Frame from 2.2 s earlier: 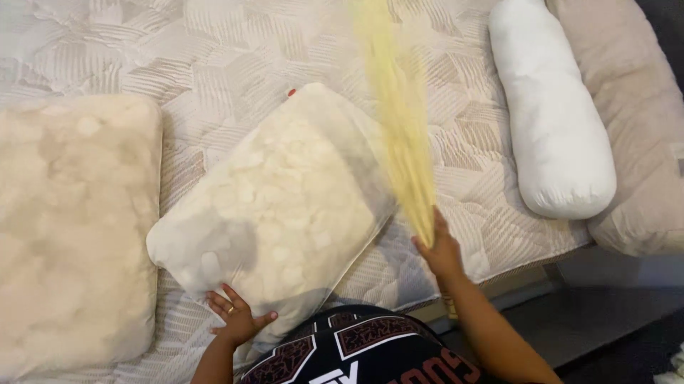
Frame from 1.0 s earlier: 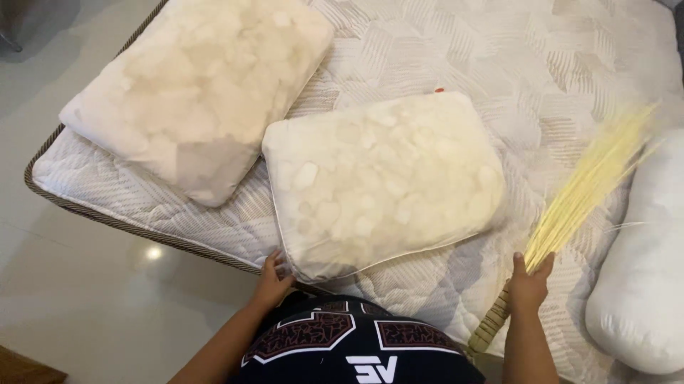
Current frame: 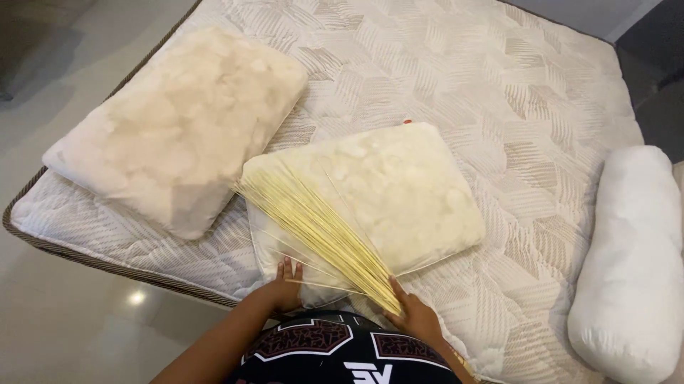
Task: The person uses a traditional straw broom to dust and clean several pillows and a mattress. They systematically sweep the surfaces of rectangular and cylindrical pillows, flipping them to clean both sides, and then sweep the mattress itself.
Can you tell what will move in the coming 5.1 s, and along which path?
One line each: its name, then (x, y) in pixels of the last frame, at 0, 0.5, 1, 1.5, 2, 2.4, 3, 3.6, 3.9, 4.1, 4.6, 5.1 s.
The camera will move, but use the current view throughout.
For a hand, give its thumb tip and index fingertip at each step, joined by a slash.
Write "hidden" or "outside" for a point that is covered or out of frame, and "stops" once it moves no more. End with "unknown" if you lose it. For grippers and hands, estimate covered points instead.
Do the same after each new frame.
yellow straw broom: (342, 251) (521, 229) (505, 194) (372, 76) (352, 173) (460, 234) outside (621, 264) (492, 208) (440, 218) (584, 373) (465, 317)
cream rectangular pillow with red tag: (366, 208) (362, 210) (357, 196) (172, 101) (247, 149) stops
white cylindrical bolster: (631, 261) (631, 261) (631, 261) (631, 261) (631, 261) (631, 261) (631, 261) (622, 240) (470, 237) (404, 248) (403, 265) (407, 263)
left hand: (302, 303)/(297, 265) (265, 234)/(246, 233) (301, 211)/(293, 194) (118, 190)/(63, 199) (255, 225)/(230, 186) (369, 296)/(388, 257) (576, 352)/(568, 328) (525, 267)/(516, 254) (350, 216)/(349, 205) (272, 233)/(268, 206) (279, 267)/(259, 223) (280, 258)/(261, 222)
right hand: (391, 308)/(403, 273) (486, 295)/(480, 290) (458, 244)/(441, 232) (353, 148)/(343, 138) (353, 261)/(377, 235) (426, 324)/(456, 315) (630, 376)/outside (569, 332)/(581, 323) (471, 315)/(485, 294) (427, 327)/(454, 300) outside outside

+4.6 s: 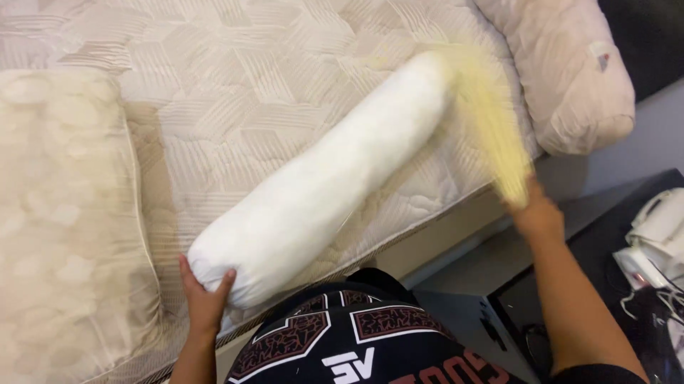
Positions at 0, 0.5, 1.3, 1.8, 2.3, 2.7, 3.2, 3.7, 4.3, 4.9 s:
yellow straw broom: (500, 144) (405, 177) (488, 109) (544, 117) (448, 49) outside (454, 47) (380, 21) (475, 94) (465, 93)
white cylindrical bolster: (326, 181) (329, 178) (325, 175) (329, 170) (339, 178) (317, 158) (345, 175) (312, 163) (314, 153) (317, 157)
left hand: (234, 275)/(180, 258) (228, 267)/(181, 255) (226, 269)/(182, 262) (227, 269)/(185, 260) (233, 278)/(206, 274) (226, 270)/(214, 277) (244, 276)/(200, 269) (259, 290)/(215, 295) (286, 273)/(225, 265) (286, 274)/(224, 266)
right hand: (500, 206)/(524, 183) (451, 231)/(460, 200) (493, 187)/(511, 160) (527, 154)/(556, 137) (433, 90)/(433, 93) (417, 29)/(420, 9) (433, 105)/(441, 103) (378, 83)/(395, 60) (466, 137)/(490, 111) (458, 134)/(477, 119)

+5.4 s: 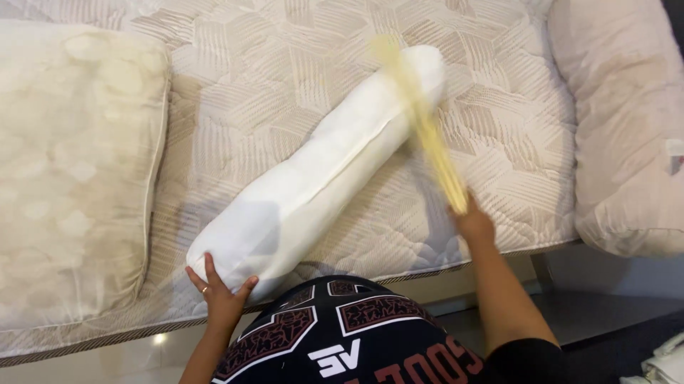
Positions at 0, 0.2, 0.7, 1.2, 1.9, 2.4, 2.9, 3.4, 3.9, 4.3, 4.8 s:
yellow straw broom: (433, 149) (440, 133) (522, 133) (383, 142) (362, 183) (491, 157) (581, 174) (571, 184) (586, 88) (491, 60) (542, 25)
white cylindrical bolster: (321, 171) (311, 179) (319, 181) (328, 156) (342, 171) (339, 180) (347, 192) (352, 197) (351, 205) (353, 201) (318, 148)
left hand: (260, 280)/(206, 255) (259, 282)/(206, 257) (201, 256)/(182, 266) (228, 233)/(191, 225) (250, 263)/(215, 248) (248, 269)/(224, 255) (247, 291)/(237, 277) (246, 296)/(241, 281) (233, 290)/(227, 299) (240, 277)/(210, 280) (211, 285)/(189, 278)
right hand: (443, 209)/(465, 191) (434, 205)/(460, 180) (478, 187)/(506, 182) (389, 234)/(408, 200) (409, 265)/(430, 244) (474, 236)/(502, 212) (544, 223)/(578, 212) (555, 235)/(577, 235) (553, 137)/(542, 140) (484, 108)/(489, 119) (507, 64)/(511, 75)

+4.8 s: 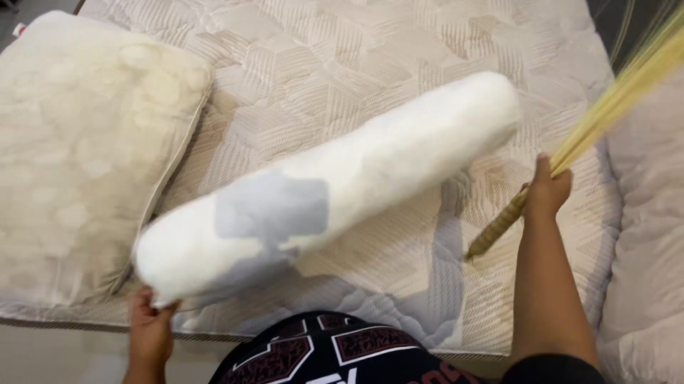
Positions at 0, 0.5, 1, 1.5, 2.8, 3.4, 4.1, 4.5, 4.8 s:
yellow straw broom: (588, 128) (296, 268) (300, 233) (496, 217) (377, 253) (420, 205) (181, 121) (345, 155) (593, 283)
white cylindrical bolster: (326, 192) (337, 194) (323, 204) (317, 210) (326, 228) (297, 236) (192, 191) (208, 149) (208, 149)
left hand: (177, 306)/(158, 294) (244, 278)/(201, 239) (245, 290)/(205, 252) (224, 257)/(201, 231) (224, 318)/(217, 305) (216, 324)/(207, 301) (138, 305)/(109, 301) (173, 258)/(155, 232) (307, 282)/(315, 262)
right hand: (541, 159)/(544, 171) (346, 317)/(369, 286) (354, 302)/(373, 266) (455, 291)/(487, 280) (410, 319)/(433, 294) (416, 260)/(395, 248) (210, 212)/(217, 195) (320, 261)/(347, 241) (463, 320)/(489, 306)

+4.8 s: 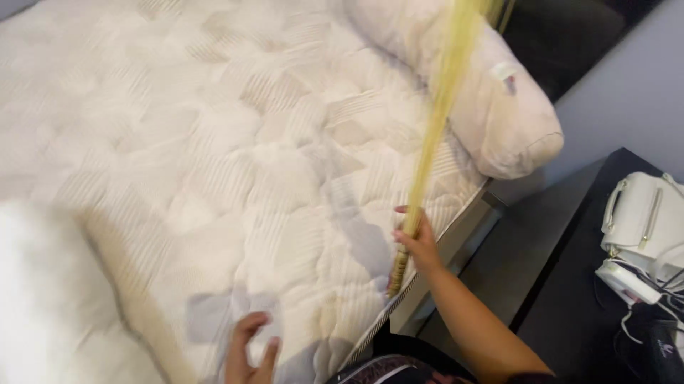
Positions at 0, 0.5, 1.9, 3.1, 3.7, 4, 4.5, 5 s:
yellow straw broom: (433, 133) (668, 148) outside (335, 203) (340, 162) (367, 130) (313, 26) (233, 127)
pale pink stained bolster: (465, 69) (465, 69) (271, 241) (286, 244) (288, 241) (287, 232) (286, 231) (276, 208)
left hand: (276, 340)/(266, 319) (494, 178)/(489, 164) outside/(217, 372) outside/(232, 382) outside/(230, 381) outside/(229, 379) (219, 353)/(187, 351) (224, 318)/(211, 328)
right hand: (399, 235)/(403, 209) (561, 175)/(571, 162) outside (410, 241)/(394, 205) (410, 203)/(400, 171) (422, 157)/(423, 134) (348, 99)/(345, 94) (267, 151)/(266, 138)

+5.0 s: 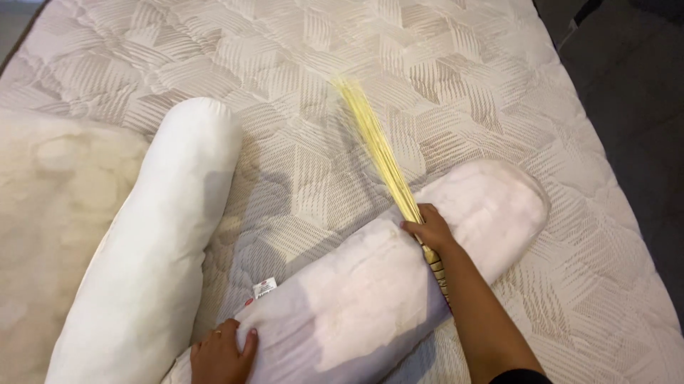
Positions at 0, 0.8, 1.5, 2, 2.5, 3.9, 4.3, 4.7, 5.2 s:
yellow straw broom: (395, 181) (592, 227) (457, 298) (347, 359) (625, 289) (644, 286) (494, 157) (402, 165) (423, 164)
pale pink stained bolster: (369, 283) (353, 268) (370, 295) (372, 277) (366, 285) (369, 285) (368, 284) (367, 270) (375, 281)
left hand: (252, 335)/(235, 330) (290, 382)/(292, 373) outside/(251, 359) (267, 377)/(253, 353) (265, 383)/(252, 356) (268, 383)/(250, 358) (256, 332)/(243, 304) (262, 297)/(253, 277) (257, 322)/(259, 323)
right hand: (405, 227)/(411, 211) (503, 297)/(513, 284) (498, 375)/(511, 341) outside (577, 330)/(611, 318) (610, 313)/(645, 303) (482, 216)/(520, 179) (411, 206)/(423, 190) (429, 224)/(445, 202)

